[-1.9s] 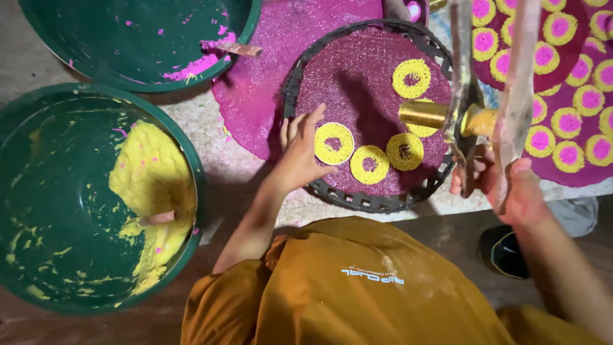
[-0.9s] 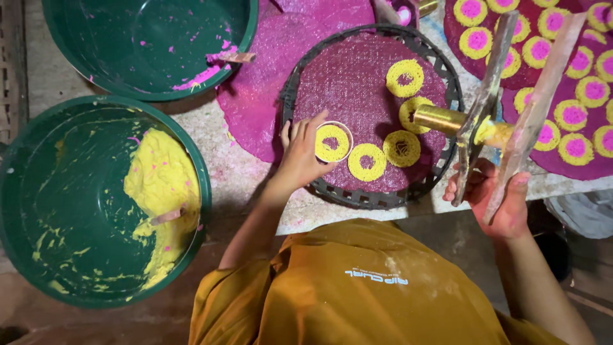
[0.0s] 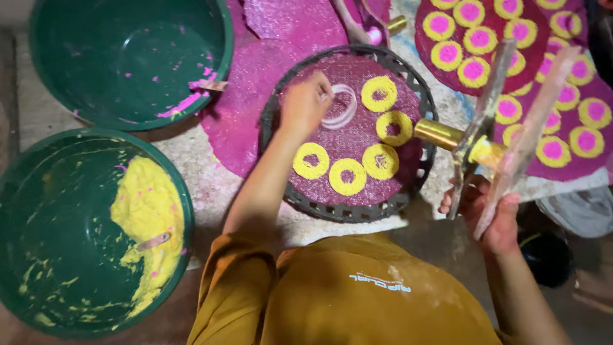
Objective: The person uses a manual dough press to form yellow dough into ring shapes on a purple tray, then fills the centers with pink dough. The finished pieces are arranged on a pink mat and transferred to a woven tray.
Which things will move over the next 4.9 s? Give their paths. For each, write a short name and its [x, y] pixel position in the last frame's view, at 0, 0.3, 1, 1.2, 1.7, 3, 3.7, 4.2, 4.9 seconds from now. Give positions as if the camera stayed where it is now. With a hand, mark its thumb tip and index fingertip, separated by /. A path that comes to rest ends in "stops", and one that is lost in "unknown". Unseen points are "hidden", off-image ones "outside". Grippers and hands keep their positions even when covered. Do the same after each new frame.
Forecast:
wooden and brass dough press: [479, 149] [472, 137] [475, 153] [472, 150] [385, 133] [365, 119] [480, 117] [380, 165] outside
white ring mold: [337, 105] [238, 48] [353, 127] [353, 127] [353, 127] hidden [351, 124] [328, 82] [328, 82]
wooden spatula with pink dough: [208, 85] [192, 76] [176, 58] stops
left hand: [331, 93]/[327, 89] [240, 43]/[244, 42] [342, 145]/[346, 144] [346, 149]/[352, 149] [300, 70]/[337, 64] [299, 81]/[309, 87] [363, 141]/[338, 93] [382, 222]/[411, 153] outside/[198, 333]
right hand: [521, 193]/[462, 177] [509, 186]/[457, 178] [509, 200]/[463, 184] [505, 199]/[460, 178] [426, 139]/[412, 174] [394, 124]/[406, 147] [524, 147]/[470, 151] [431, 210]/[431, 177] [307, 336]/[304, 301]

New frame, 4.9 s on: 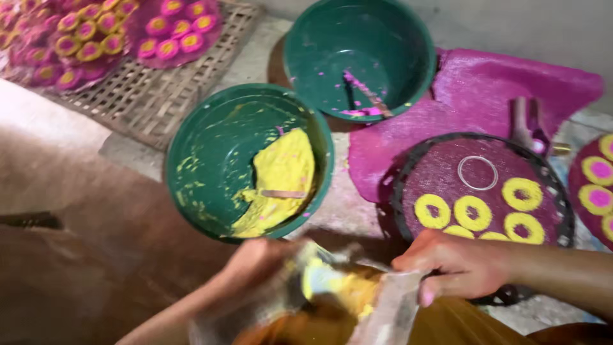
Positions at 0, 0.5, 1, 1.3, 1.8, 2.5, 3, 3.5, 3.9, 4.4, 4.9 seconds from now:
wooden and brass dough press: [335, 287] [212, 177] [185, 177] [185, 176] [215, 173] [249, 172] [247, 169] [220, 151] [219, 137] [189, 119] [335, 176]
wooden spatula with yellow dough: [283, 194] [283, 194] [276, 165] [266, 183] [271, 167] [271, 171] [262, 162] [260, 139] [274, 160] [272, 177] [276, 197]
left hand: [300, 282]/[309, 260] [236, 202]/[233, 185] [201, 169]/[174, 155] [201, 167]/[176, 155] [229, 178]/[217, 152] [266, 181]/[253, 146] [259, 183]/[249, 152] [238, 148]/[220, 128] [241, 145]/[226, 127] [205, 134]/[192, 115] [323, 215]/[336, 183]
right hand: [431, 301]/[417, 287] [291, 131]/[272, 106] [292, 175]/[294, 171] [283, 190]/[275, 189] [297, 165]/[288, 162] [309, 170]/[302, 164] [299, 168]/[297, 161] [305, 158]/[290, 136] [301, 175]/[291, 156] [294, 189]/[280, 172] [402, 119]/[367, 86]

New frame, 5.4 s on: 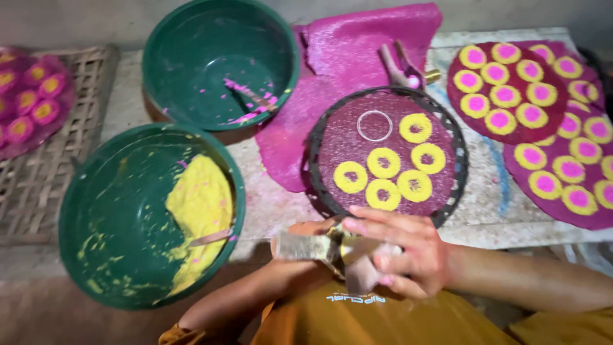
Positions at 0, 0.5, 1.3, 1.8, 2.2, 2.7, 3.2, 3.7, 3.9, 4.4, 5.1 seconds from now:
wooden and brass dough press: [345, 251] [453, 189] [459, 162] [458, 170] [382, 175] [388, 130] [360, 128] [370, 126] [363, 123] [399, 134] [487, 161]
white ring mold: [374, 126] [374, 126] [374, 126] [354, 158] [356, 165] [356, 165] [356, 165] [356, 165] [356, 165] [356, 165] [353, 174]
round black tray with purple liner: [387, 158] [387, 158] [380, 165] [383, 172] stops
left hand: [352, 260]/[350, 237] [374, 138]/[389, 113] [332, 197]/[307, 169] [352, 177]/[335, 132] [313, 103]/[362, 89] [322, 91]/[334, 71] [295, 94]/[306, 86] [313, 88]/[324, 85] [303, 82]/[316, 82] [341, 88]/[368, 85] [355, 197]/[342, 150]
right hand: [379, 272]/[375, 255] [480, 264]/[448, 224] [461, 227]/[433, 192] [456, 239]/[436, 205] [442, 191]/[393, 211] [448, 141]/[432, 166] [392, 136]/[383, 166] [400, 136]/[397, 162] [387, 139]/[392, 164] [439, 149]/[432, 173] [538, 202]/[499, 208]

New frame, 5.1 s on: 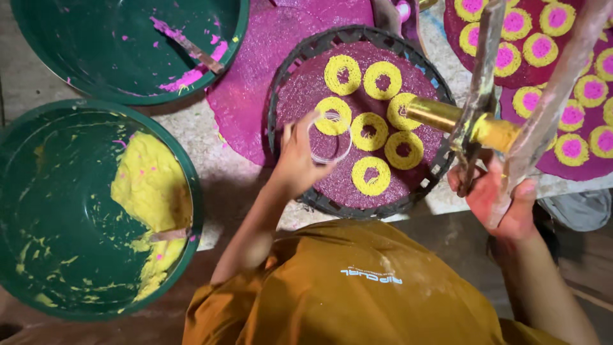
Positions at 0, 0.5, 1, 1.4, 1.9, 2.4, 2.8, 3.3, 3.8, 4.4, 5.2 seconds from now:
wooden and brass dough press: [484, 129] [382, 153] [348, 147] [353, 143] [339, 149] [419, 126] [462, 130] [470, 137] [469, 140] [476, 141] [476, 147]
white ring mold: [329, 140] [330, 166] [330, 166] [330, 166] [330, 166] [330, 167] [335, 175] [337, 167] [296, 145] [296, 145] [297, 151]
yellow dough ring: hidden hidden hidden [335, 165] [335, 165] [335, 165] [335, 165] [335, 165] [341, 166] [340, 172] [105, 188]
left hand: [332, 166]/[314, 114] [299, 128]/[320, 97] [253, 107]/[267, 109] [268, 109]/[281, 110] [258, 107]/[269, 111] [335, 161]/[310, 119] [337, 180]/[297, 124] [342, 184]/[313, 134] [347, 186]/[334, 146] [338, 177]/[345, 159] [278, 146]/[275, 145]
right hand: [536, 183]/[490, 182] [446, 178]/[409, 176] [384, 151]/[396, 184] [382, 152]/[402, 172] [372, 160]/[379, 178] [466, 144]/[445, 156] [517, 171]/[460, 157] [520, 179]/[466, 160] [515, 181]/[457, 168] [525, 187]/[468, 168] [519, 193]/[458, 175]

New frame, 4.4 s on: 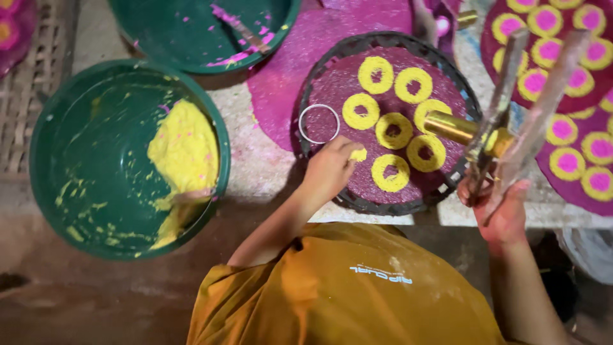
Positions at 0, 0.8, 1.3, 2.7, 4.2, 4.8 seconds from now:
wooden and brass dough press: [491, 141] [491, 147] [437, 147] [360, 133] [471, 156] [308, 222]
white ring mold: [319, 124] [318, 134] [351, 150] [355, 146] [319, 122] [313, 116]
yellow dough ring: [356, 153] [139, 117] stops
left hand: [354, 160]/[362, 143] [302, 127]/[299, 125] [350, 131]/[340, 116] [282, 88]/[300, 103] [328, 145]/[300, 96] [325, 253]/[342, 204]
right hand: [534, 187]/[481, 168] [528, 192]/[471, 174] [483, 181]/[442, 185] [385, 140]/[388, 146] [503, 188]/[463, 190] [372, 251]/[382, 212]

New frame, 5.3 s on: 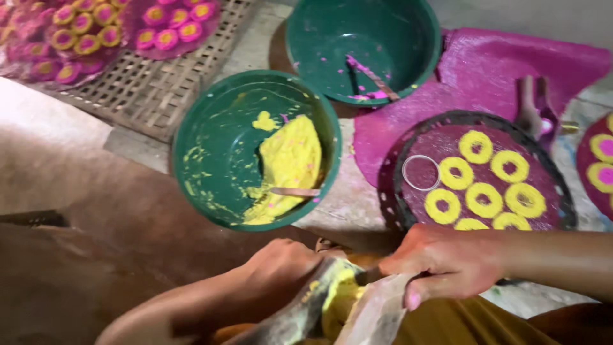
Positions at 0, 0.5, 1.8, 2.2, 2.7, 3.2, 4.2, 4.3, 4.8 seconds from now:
wooden and brass dough press: [345, 297] [283, 204] [218, 183] [210, 185] [206, 181] [202, 179] [238, 182] [231, 171] [227, 176]
wooden spatula with yellow dough: [294, 192] [294, 192] [294, 192] [291, 153] [289, 116] [280, 120] [251, 172] [243, 160] [244, 173]
left hand: [326, 286]/[331, 273] [258, 243]/[288, 219] [243, 201]/[225, 177] [233, 186]/[213, 174] [229, 181]/[207, 171] [224, 180]/[200, 168] [243, 182]/[231, 163] [248, 178]/[235, 157] [243, 177]/[223, 155]
right hand: [407, 306]/[390, 294] [343, 151]/[333, 150] [309, 166]/[288, 153] [320, 147]/[313, 149] [315, 116]/[309, 116] [303, 115]/[304, 114] [310, 161]/[284, 150] [298, 156]/[282, 149] [289, 169]/[279, 164]

